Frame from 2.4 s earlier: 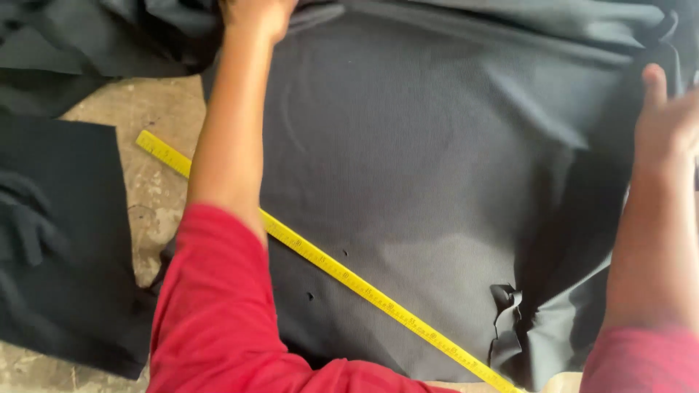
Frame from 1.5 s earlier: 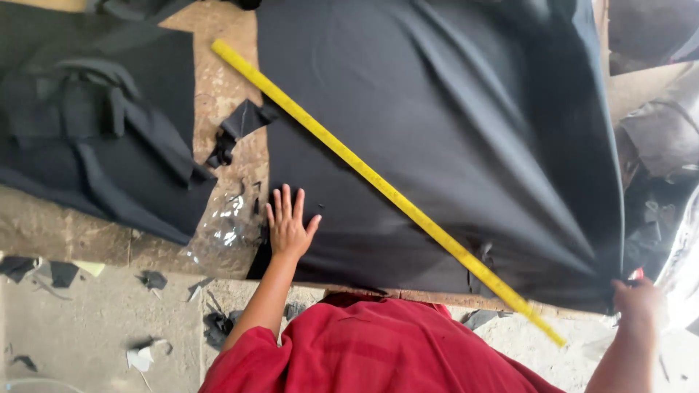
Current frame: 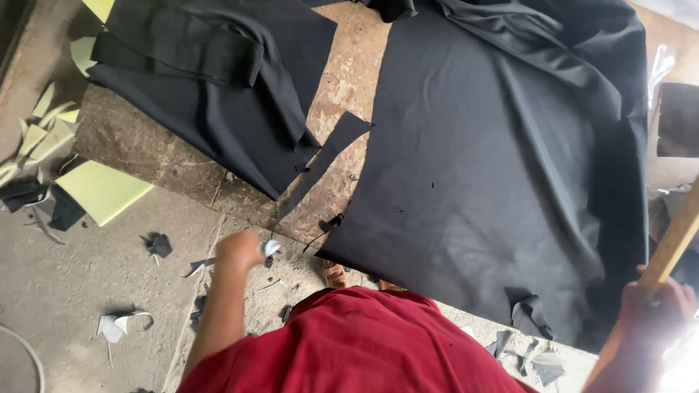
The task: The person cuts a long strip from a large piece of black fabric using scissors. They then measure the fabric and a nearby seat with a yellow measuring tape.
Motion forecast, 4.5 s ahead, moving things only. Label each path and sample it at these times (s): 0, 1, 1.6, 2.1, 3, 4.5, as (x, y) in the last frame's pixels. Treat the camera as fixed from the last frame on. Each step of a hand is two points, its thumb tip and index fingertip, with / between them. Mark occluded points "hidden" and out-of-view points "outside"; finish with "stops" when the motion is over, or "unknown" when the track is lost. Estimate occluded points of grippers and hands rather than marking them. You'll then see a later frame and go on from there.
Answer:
long yellow measuring ruler: (661, 267) (364, 205) (363, 190) (364, 186) (366, 182) (367, 178)
black and silver pen: hidden (447, 138) (440, 125) (439, 123) (354, 208) (393, 99)
left hand: (259, 260)/(255, 258) (356, 271)/(347, 266) (349, 260)/(342, 263) (348, 263)/(338, 262) (343, 263)/(337, 266) (340, 263)/(338, 272)
right hand: (631, 284)/(638, 268) (393, 151)/(391, 127) (374, 145)/(388, 110) (373, 143)/(388, 107) (344, 200)/(350, 212) (382, 101)/(390, 110)

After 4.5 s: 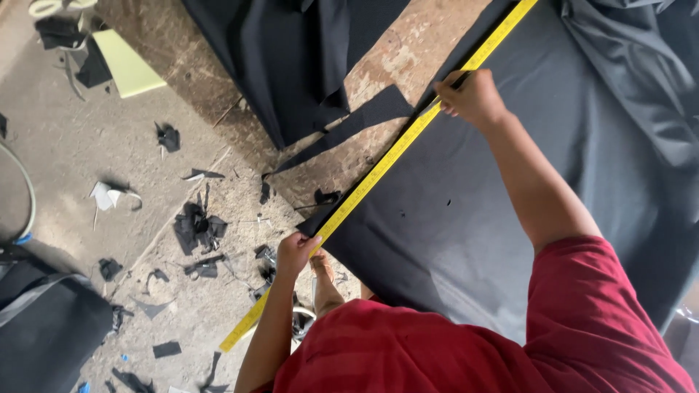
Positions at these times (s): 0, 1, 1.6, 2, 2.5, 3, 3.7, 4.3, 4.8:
long yellow measuring ruler: (388, 162) (390, 165) (389, 168) (375, 191) (387, 282) (234, 327) (35, 351) outside outside
black and silver pen: (450, 90) (427, 117) (412, 154) (400, 182) (420, 243) (361, 297) (35, 332) outside outside
left hand: (319, 238)/(313, 246) (319, 242)/(314, 251) (318, 245)/(312, 254) (308, 265)/(303, 259) (305, 328)/(303, 319) (209, 339)/(205, 346) outside outside outside
right hand: (436, 86)/(441, 101) (432, 110)/(433, 116) (519, 12)/(512, 17) (383, 192)/(383, 185) (419, 276)/(413, 259) (360, 328)/(360, 303) (66, 352)/(47, 339) outside outside

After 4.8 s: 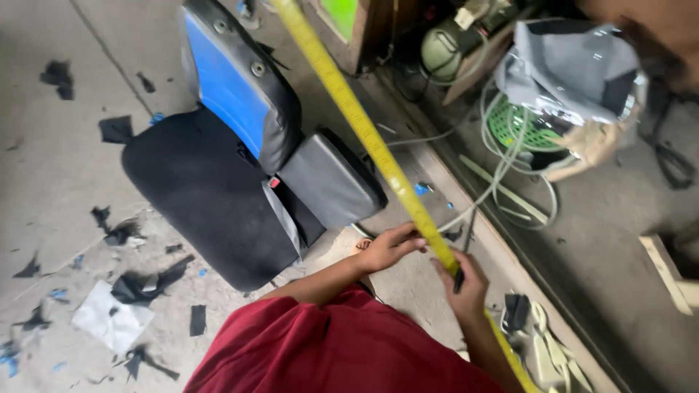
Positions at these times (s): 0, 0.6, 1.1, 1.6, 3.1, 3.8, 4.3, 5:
long yellow measuring ruler: (406, 196) outside (289, 25) (293, 95) (218, 16) (268, 40) (327, 16) outside
black and silver pen: (464, 251) (446, 23) outside (479, 60) (492, 60) (488, 75) (440, 67) (380, 12)
left hand: (426, 247)/(430, 238) (351, 81)/(338, 72) (345, 69)/(341, 75) (301, 93)/(300, 103) (249, 25)/(243, 25) (281, 38)/(272, 36) (393, 105)/(391, 110) (396, 135)/(388, 136)
right hand: (433, 264)/(450, 252) (431, 35)/(435, 23) outside (474, 68)/(468, 68) (487, 66)/(482, 66) (483, 79)/(478, 77) (432, 71)/(426, 73) (371, 9)/(356, 19)

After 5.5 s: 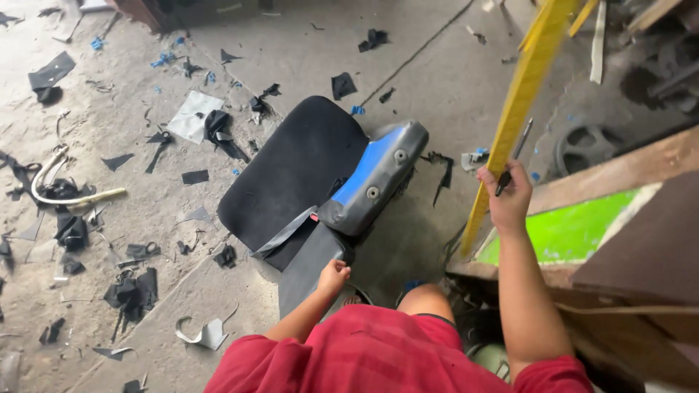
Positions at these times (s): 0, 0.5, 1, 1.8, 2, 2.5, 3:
long yellow measuring ruler: (513, 120) (449, 170) (497, 152) (475, 131) (466, 137) (455, 149) (433, 153)
black and silver pen: (513, 158) (477, 143) (500, 130) (467, 123) (464, 122) (460, 127) (440, 138)
left hand: (355, 265)/(350, 261) (360, 229)/(337, 229) (375, 202)/(354, 197) (398, 166)/(380, 152) (377, 175)/(369, 165) (370, 246)/(360, 244) (363, 248)/(354, 241)
right hand: (477, 170)/(490, 161) (474, 164)/(466, 158) (507, 147)/(494, 147) (466, 144)/(466, 139) (460, 140)/(460, 138) (457, 146)/(457, 144) (441, 145)/(439, 146)

